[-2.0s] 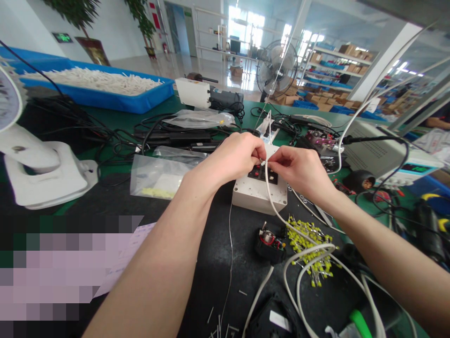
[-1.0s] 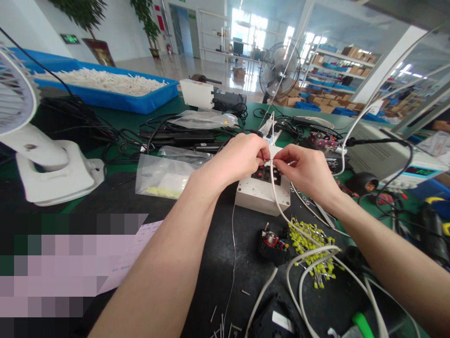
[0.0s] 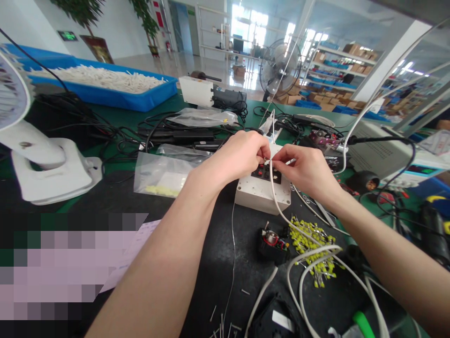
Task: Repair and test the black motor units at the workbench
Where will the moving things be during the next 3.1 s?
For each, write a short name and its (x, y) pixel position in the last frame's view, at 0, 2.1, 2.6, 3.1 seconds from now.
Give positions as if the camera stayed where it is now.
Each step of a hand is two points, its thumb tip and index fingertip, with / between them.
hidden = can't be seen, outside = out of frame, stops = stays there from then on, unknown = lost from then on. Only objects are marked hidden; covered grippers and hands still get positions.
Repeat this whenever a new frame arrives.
open black motor unit with circuit board: (273, 244) (273, 244) (284, 247) hidden
white motor cable: (308, 239) (320, 257) (320, 257) outside
left hand: (261, 160)/(268, 162) (302, 283)/(302, 214) (308, 315)/(312, 236) unknown

